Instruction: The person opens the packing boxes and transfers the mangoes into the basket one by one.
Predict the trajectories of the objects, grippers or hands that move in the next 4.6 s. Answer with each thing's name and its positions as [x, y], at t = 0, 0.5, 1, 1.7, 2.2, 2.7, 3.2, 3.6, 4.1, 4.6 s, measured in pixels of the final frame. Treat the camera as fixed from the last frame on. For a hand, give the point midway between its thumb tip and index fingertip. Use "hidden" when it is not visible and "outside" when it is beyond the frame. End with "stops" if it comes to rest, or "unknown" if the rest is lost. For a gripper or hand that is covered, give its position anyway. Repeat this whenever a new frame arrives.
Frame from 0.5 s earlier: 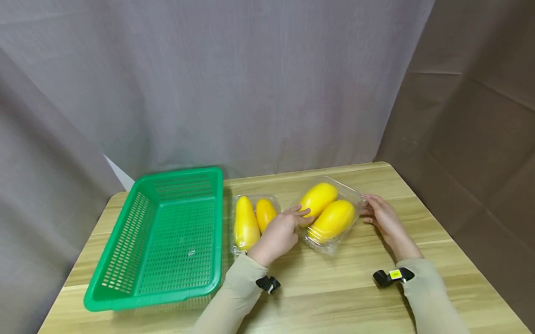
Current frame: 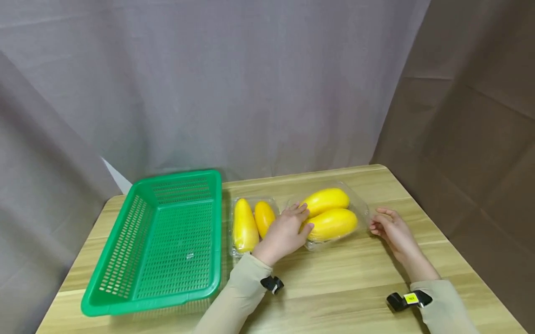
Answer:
right hand: [381, 211] [381, 223] [380, 224] [385, 228] [383, 228] [383, 229] [383, 228] [386, 225] stops

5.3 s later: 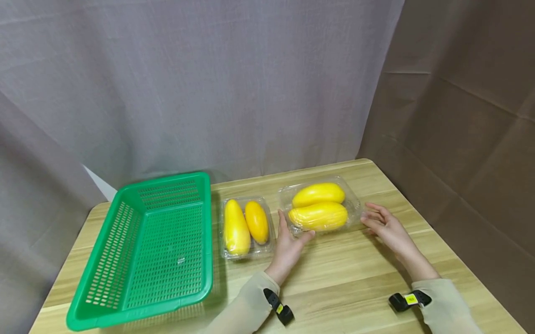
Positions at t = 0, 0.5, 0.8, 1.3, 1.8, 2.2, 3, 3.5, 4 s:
right hand: [372, 209] [368, 206] [363, 206] [353, 209] [343, 213] [328, 219] stops

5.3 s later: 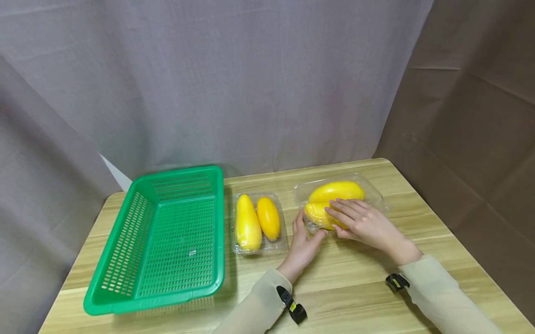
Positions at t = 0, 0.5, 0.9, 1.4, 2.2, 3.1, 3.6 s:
right hand: [339, 217] [339, 215] [339, 214] [339, 215] [336, 218] [334, 216] [341, 180]

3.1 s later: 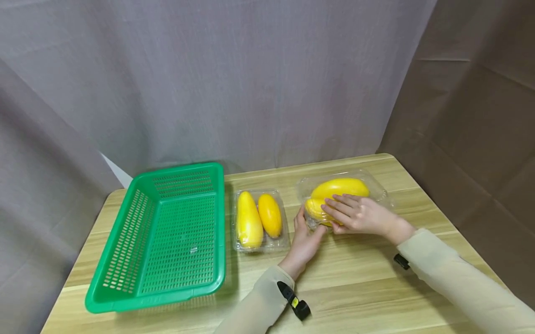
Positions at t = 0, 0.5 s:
right hand: [336, 213] [344, 177]

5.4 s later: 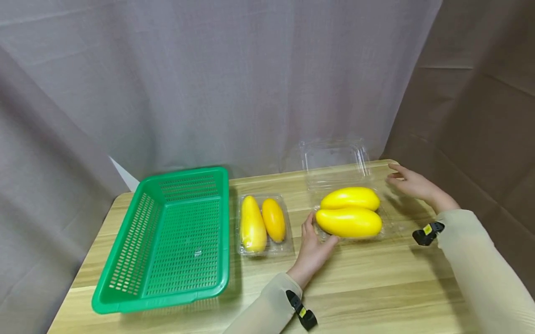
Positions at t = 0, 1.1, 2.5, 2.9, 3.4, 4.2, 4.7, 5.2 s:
yellow mango: [349, 223] [349, 223] [354, 223] [354, 222] [356, 221] [355, 222] [359, 217] [367, 201]
left hand: [333, 222] [336, 223] [360, 215] [362, 220] [364, 221] [364, 221] [369, 215] [375, 202]
right hand: [394, 171] [393, 199] stops

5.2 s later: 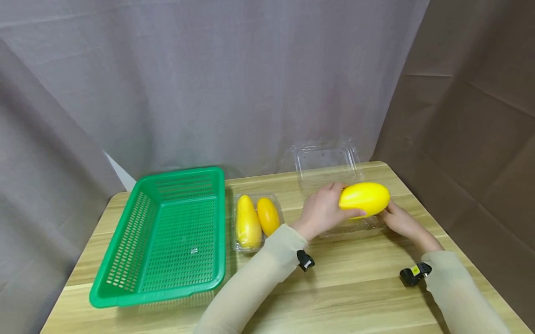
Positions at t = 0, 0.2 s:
yellow mango: [356, 199] [362, 186]
left hand: [363, 200] [369, 189]

